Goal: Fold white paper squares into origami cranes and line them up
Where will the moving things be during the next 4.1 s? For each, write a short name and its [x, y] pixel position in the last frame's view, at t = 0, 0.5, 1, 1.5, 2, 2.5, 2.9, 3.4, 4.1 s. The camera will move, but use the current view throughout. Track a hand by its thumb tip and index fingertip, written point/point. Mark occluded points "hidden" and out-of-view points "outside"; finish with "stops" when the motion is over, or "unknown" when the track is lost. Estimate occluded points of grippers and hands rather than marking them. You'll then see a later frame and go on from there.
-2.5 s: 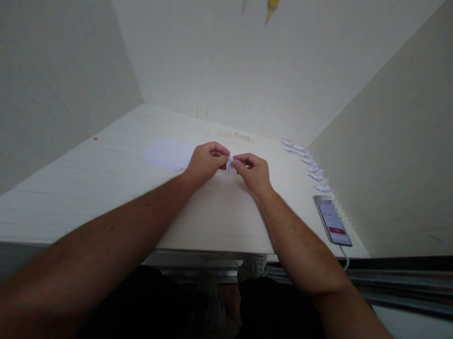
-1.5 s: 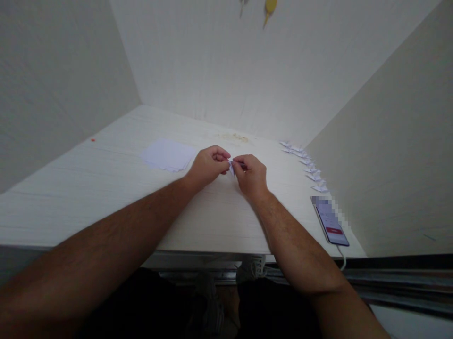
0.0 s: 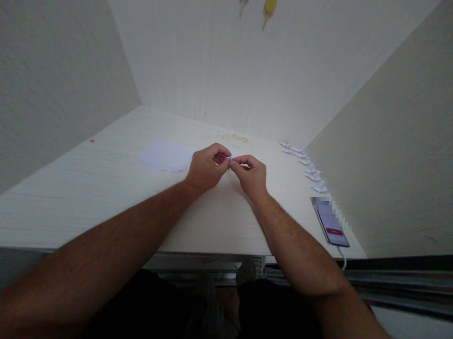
right hand: [229, 161]/[232, 162] [233, 160]/[233, 161] [232, 161]/[238, 163] [233, 162]/[237, 162] [232, 165]/[233, 166] [233, 165]/[231, 164] [234, 165]/[235, 167] [232, 164]/[232, 167] [233, 166]/[235, 175]

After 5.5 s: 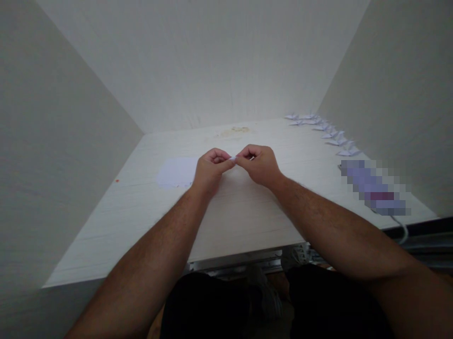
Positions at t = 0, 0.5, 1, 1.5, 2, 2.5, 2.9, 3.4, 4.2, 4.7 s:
white origami paper crane: [234, 160] [229, 156] [230, 157] [234, 162] [232, 161] [231, 162] [230, 158] [230, 157] [230, 157] [226, 154]
right hand: [237, 158]/[238, 161] [234, 157]/[240, 156] [233, 157]/[234, 156] [235, 160]/[236, 157] [237, 160]/[238, 160] [237, 161]/[237, 162] [237, 159]/[236, 161] [234, 159]/[236, 159] [235, 158]/[237, 162] [228, 162]/[237, 163]

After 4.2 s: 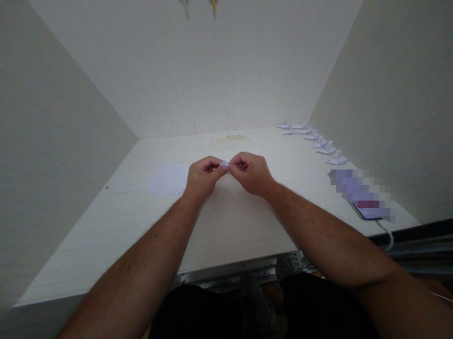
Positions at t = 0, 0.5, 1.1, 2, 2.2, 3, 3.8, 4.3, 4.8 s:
left hand: [231, 167]/[225, 167] [227, 165]/[220, 166] [231, 166]/[226, 170] [234, 164]/[227, 168] [234, 164]/[224, 173] [221, 158]/[218, 164] [228, 168]/[226, 165] stops
right hand: [229, 166]/[231, 170] [223, 170]/[231, 171] [225, 171]/[234, 178] [223, 173]/[235, 181] [224, 172]/[236, 181] [229, 170]/[233, 176] [231, 161]/[234, 159] [230, 162]/[235, 161] [222, 168]/[230, 166]

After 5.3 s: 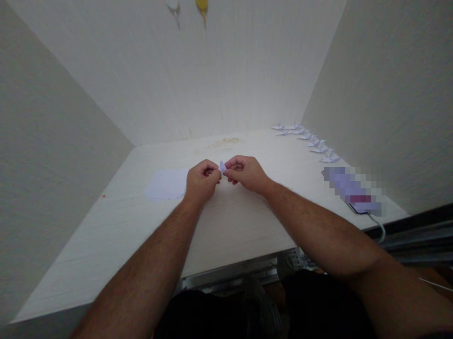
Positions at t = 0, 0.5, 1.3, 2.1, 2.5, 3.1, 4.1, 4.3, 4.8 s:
left hand: [219, 173]/[219, 173] [223, 174]/[221, 169] [220, 168]/[216, 169] [226, 168]/[222, 166] [223, 170]/[223, 164] [223, 167]/[218, 167] [224, 169]/[223, 169] [225, 170]/[225, 170] [230, 169]/[222, 162]
right hand: [223, 173]/[225, 169] [229, 168]/[227, 170] [225, 167]/[231, 170] [224, 169]/[228, 169] [224, 170]/[227, 169] [229, 165]/[229, 167] [226, 171]/[225, 173] [230, 170]/[229, 173] [231, 168]/[229, 168]

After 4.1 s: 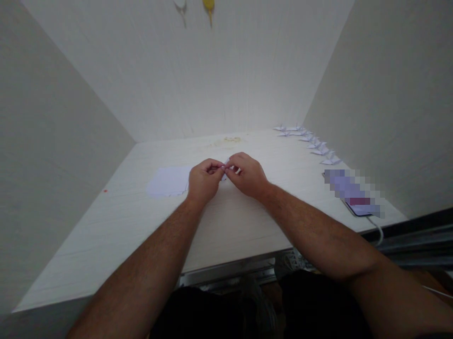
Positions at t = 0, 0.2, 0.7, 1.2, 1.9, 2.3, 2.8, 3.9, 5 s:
left hand: [225, 169]/[224, 168] [227, 169]/[226, 169] [231, 169]/[223, 161] [229, 170]/[222, 171] [223, 166]/[216, 168] [222, 169]/[214, 173] [222, 168]/[216, 172] [223, 168]/[218, 171] [219, 178]/[219, 183]
right hand: [227, 170]/[227, 172] [231, 169]/[230, 172] [232, 167]/[231, 168] [227, 170]/[230, 172] [223, 171]/[230, 174] [224, 176]/[228, 178] [224, 173]/[227, 170] [225, 174]/[226, 164] [240, 175]/[240, 181]

